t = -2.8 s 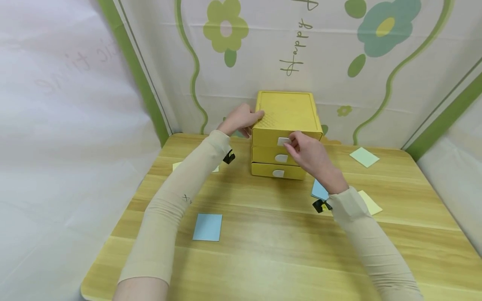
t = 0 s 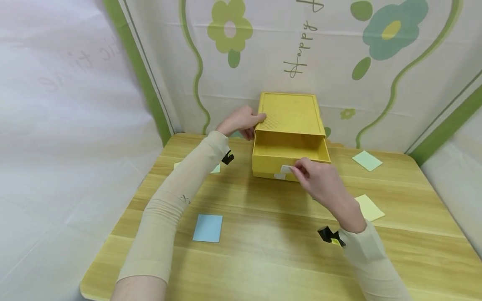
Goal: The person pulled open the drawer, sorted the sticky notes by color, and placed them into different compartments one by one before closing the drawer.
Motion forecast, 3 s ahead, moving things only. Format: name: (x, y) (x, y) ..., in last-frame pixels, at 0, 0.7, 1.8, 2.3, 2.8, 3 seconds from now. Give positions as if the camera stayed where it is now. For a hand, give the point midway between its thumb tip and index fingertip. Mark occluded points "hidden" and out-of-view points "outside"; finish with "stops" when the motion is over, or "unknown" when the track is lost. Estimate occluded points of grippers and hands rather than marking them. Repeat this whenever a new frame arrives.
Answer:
right hand: (295, 171) (294, 179) (304, 175) (335, 160) (350, 156) (353, 158)

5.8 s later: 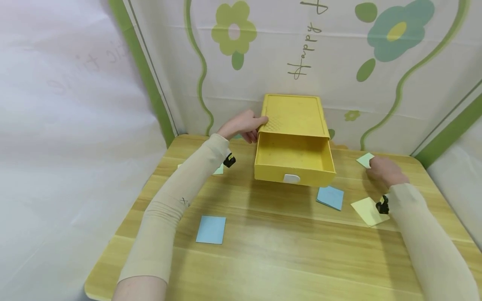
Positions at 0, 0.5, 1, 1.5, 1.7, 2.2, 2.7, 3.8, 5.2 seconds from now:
light green sticky note pad: (366, 161) (367, 160) (365, 159) (367, 157) (367, 157) (369, 157) (368, 152) (366, 135) (339, 120)
right hand: (376, 172) (377, 173) (376, 172) (372, 170) (372, 170) (373, 170) (381, 164) (381, 148) (368, 136)

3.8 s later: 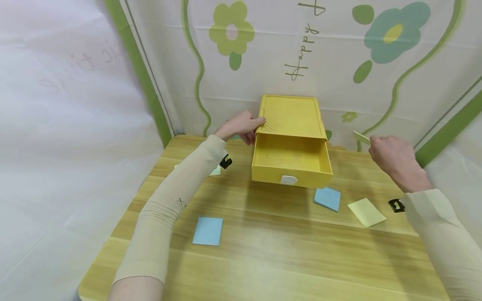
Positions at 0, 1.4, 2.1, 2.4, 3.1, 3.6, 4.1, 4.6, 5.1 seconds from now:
light green sticky note pad: (362, 136) (337, 121) (287, 143) (280, 150) (271, 157) stops
right hand: (378, 149) (365, 137) (309, 149) (303, 156) (285, 162) (283, 168) (290, 155) (301, 138) (316, 125)

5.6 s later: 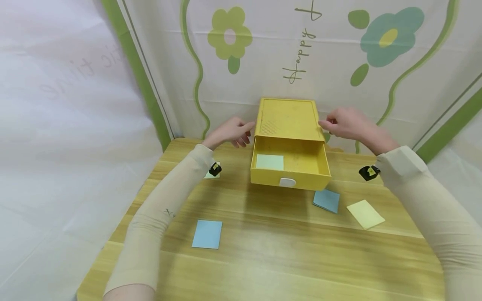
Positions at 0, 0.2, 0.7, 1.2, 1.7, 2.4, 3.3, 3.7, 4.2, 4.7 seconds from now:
light green sticky note pad: (211, 175) (211, 175) (211, 175) (211, 175) (211, 175) (211, 175) (218, 172) (211, 170) (201, 168) (205, 164)
left hand: (251, 131) (248, 135) (238, 148) (230, 158) (225, 164) (217, 171) (217, 175) (216, 174) (217, 174) (212, 168)
right hand: (327, 128) (323, 129) (320, 128) (316, 129) (317, 134) (319, 133) stops

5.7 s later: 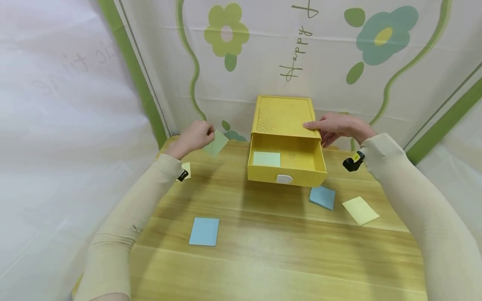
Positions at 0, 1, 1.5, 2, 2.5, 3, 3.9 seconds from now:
light green sticky note pad: (216, 143) (238, 121) (263, 127) (283, 149) (299, 157) (301, 162) (297, 165)
left hand: (209, 136) (232, 109) (259, 113) (285, 135) (302, 147) (311, 158) (313, 151)

